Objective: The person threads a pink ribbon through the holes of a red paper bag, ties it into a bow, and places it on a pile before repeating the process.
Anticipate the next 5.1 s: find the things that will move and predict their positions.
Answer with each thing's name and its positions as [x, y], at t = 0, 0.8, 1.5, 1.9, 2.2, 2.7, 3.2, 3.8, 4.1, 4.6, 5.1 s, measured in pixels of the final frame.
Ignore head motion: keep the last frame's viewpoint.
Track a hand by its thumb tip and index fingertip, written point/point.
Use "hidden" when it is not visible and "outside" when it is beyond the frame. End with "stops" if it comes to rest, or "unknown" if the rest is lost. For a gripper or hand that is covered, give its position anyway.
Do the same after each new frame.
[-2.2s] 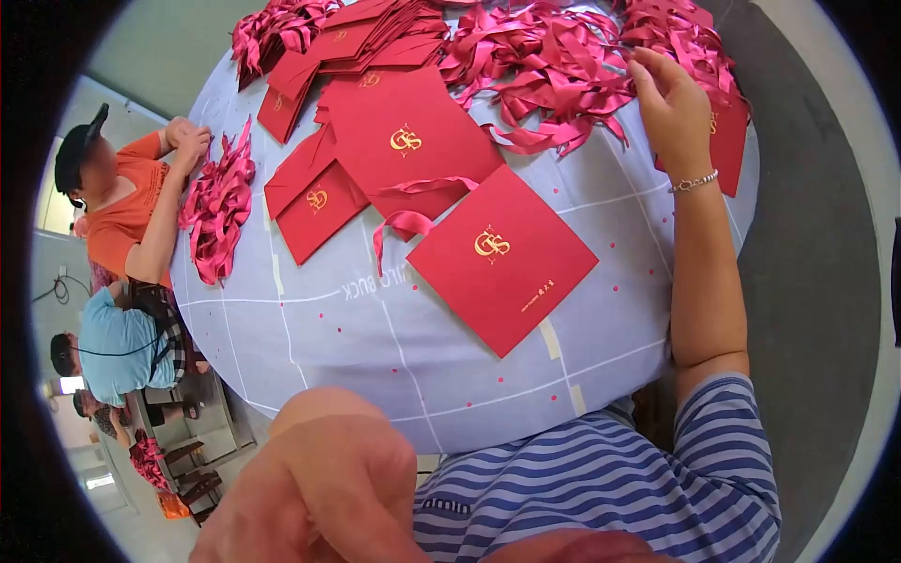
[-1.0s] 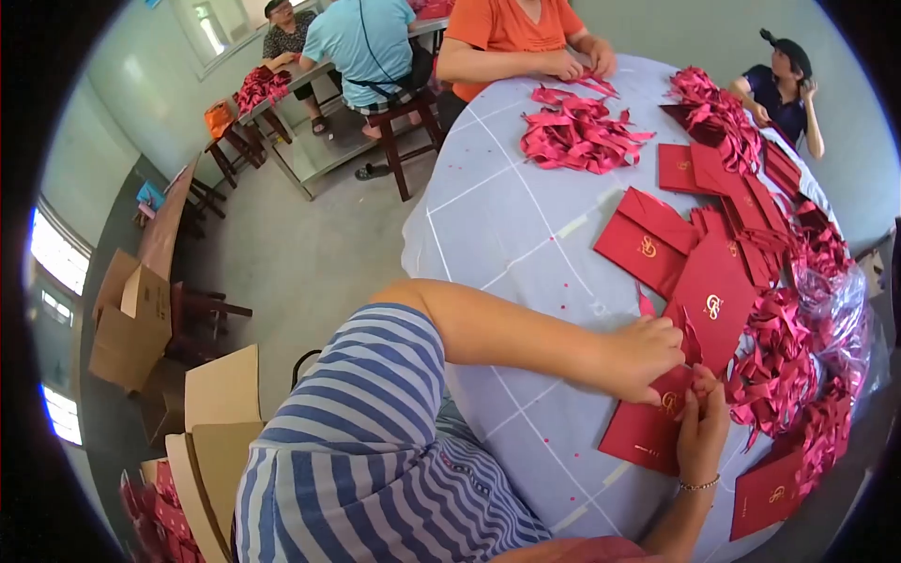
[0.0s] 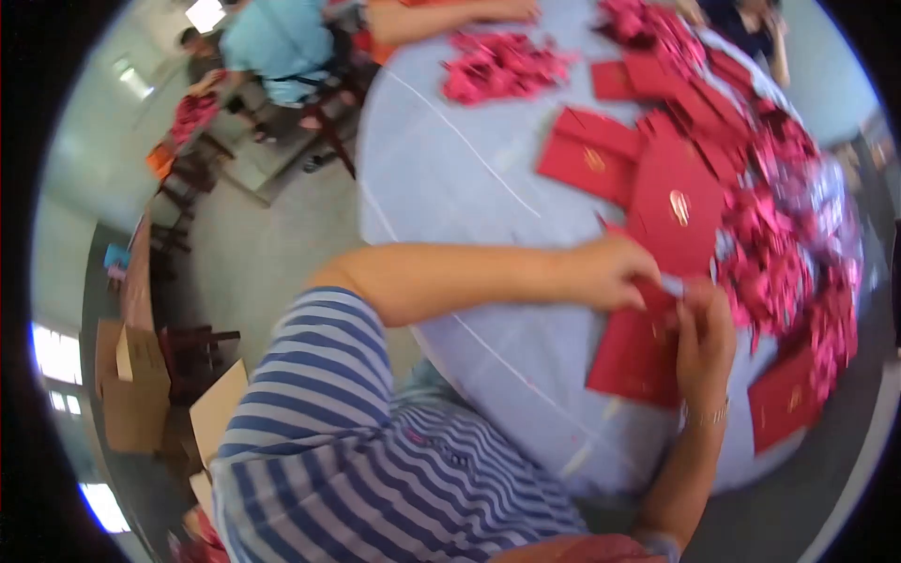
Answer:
red paper bag with gold logo: [641, 349] [640, 341] [639, 344] [649, 344] [649, 340] [651, 348] [654, 361] [640, 337] [631, 327] [614, 335] [611, 338]
pink satin ribbon: hidden [692, 316] [710, 315] [711, 320] [719, 320] [681, 323] [670, 343] [641, 347] [630, 331] [681, 315] [681, 311]
left hand: [638, 311]/[653, 288] [625, 303]/[642, 283] [627, 308]/[643, 286] [630, 306]/[644, 288] [632, 305]/[650, 283] [638, 310]/[655, 293] [627, 320]/[646, 317] [625, 290]/[627, 274] [641, 266]/[640, 251] [633, 300]/[639, 286] [625, 310]/[637, 289]
right hand: [685, 310]/[687, 303] [657, 306]/[659, 301] [653, 306]/[656, 304] [647, 306]/[651, 303] [659, 314]/[663, 307] [665, 317]/[675, 309] [666, 309]/[668, 311] [706, 250]/[700, 265] [638, 372]/[658, 354] [705, 328]/[710, 327] [748, 308]/[748, 294]

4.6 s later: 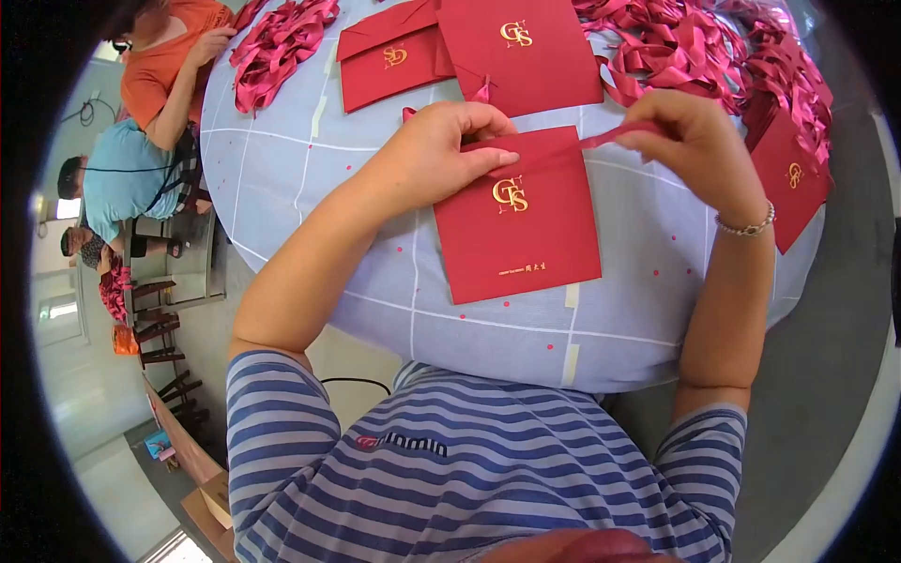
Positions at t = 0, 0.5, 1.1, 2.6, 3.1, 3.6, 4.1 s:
red paper bag with gold logo: [517, 215] [508, 221] [502, 221] [494, 219] [513, 228] [521, 225] [516, 205]
pink satin ribbon: [580, 145] [582, 140] [543, 200] [543, 223] [528, 239] [528, 231] [552, 229]
left hand: [512, 164]/[512, 143] [508, 181]/[511, 149] [514, 191]/[510, 143] [512, 169]/[507, 147] [517, 175]/[515, 163] [515, 166]/[518, 154] [513, 185]/[523, 165]
right hand: [622, 144]/[629, 139] [666, 90]/[657, 73] [568, 139]/[564, 117] [546, 162]/[552, 163] [550, 163]/[556, 166] [546, 161]/[559, 158] [556, 152]/[563, 134]

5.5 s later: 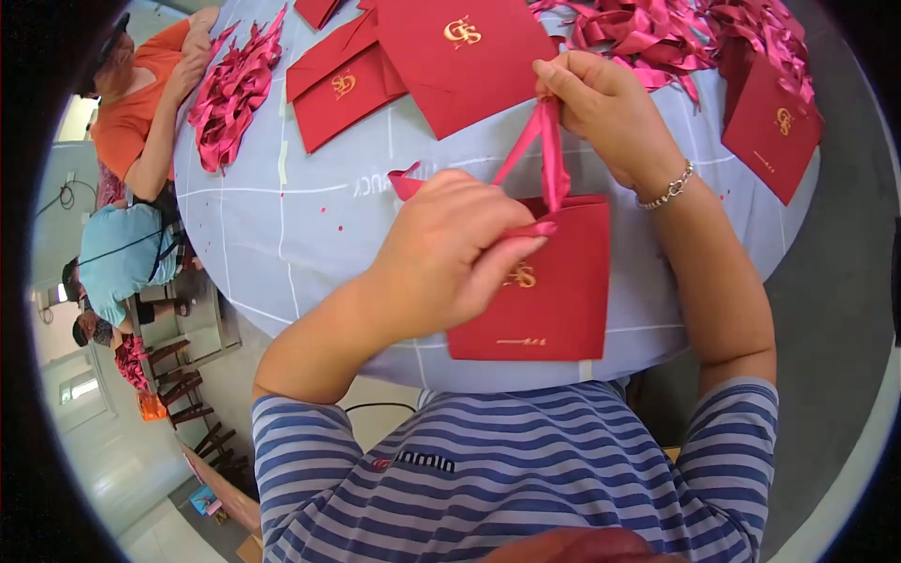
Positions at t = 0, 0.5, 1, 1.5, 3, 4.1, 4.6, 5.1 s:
red paper bag with gold logo: [535, 281] [622, 114] [764, 135] [777, 141] stops
pink satin ribbon: [535, 228] [597, 43] hidden hidden hidden hidden hidden hidden
red paper bag with gold logo: [465, 49] [465, 49] [465, 49] [465, 49] [514, 202] [514, 231] [529, 218] [533, 221]
pink satin ribbon: hidden hidden hidden hidden [613, 69] [577, 105] [540, 70] [586, 95]
left hand: [526, 241]/[523, 224] [455, 150]/[434, 81] [488, 186]/[494, 151] [476, 183]/[479, 154] [479, 209]/[447, 122] [479, 216]/[453, 162] [466, 198]/[440, 170] [469, 198]/[446, 169]
right hand: [543, 60]/[541, 90] [710, 83]/[725, 103] [814, 160]/[824, 157] [560, 107]/[559, 49] [642, 97]/[638, 85] [485, 190]/[480, 178] [501, 144]/[502, 138] [497, 161]/[500, 152]

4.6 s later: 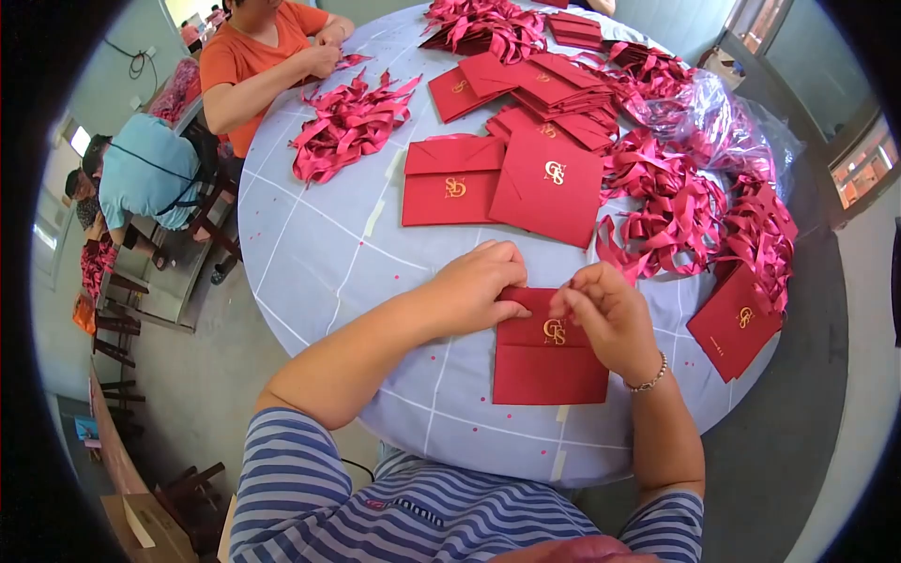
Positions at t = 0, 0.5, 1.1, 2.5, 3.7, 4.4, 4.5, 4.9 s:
pink satin ribbon: [608, 258] [627, 282] [627, 287] [625, 288] hidden [623, 288] stops
left hand: [522, 320]/[512, 293] [526, 320]/[519, 295] [529, 324]/[545, 295] [529, 330]/[540, 300] stops
right hand: [566, 295]/[569, 291] [560, 305]/[565, 300] [554, 318]/[558, 312] [554, 315]/[560, 309] unknown

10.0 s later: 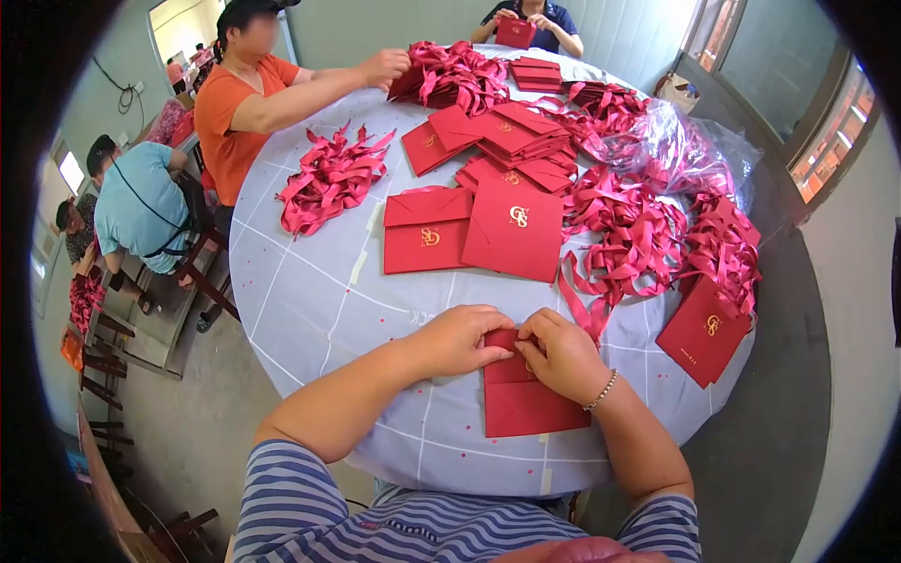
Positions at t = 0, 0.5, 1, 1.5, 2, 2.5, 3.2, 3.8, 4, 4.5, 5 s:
pink satin ribbon: [588, 315] [588, 315] [583, 335] [583, 335] [583, 335] [583, 335] [583, 335] [583, 335] [583, 335] [583, 335] [589, 329]
right hand: [523, 344]/[528, 340] [523, 345]/[528, 340] [542, 315]/[551, 268] [656, 216]/[617, 172] [641, 165]/[613, 135] [648, 152]/[611, 132] [661, 152]/[645, 138] [646, 116]/[634, 110] [642, 110]/[628, 101] [626, 170]/[609, 161] [603, 258]/[595, 254]

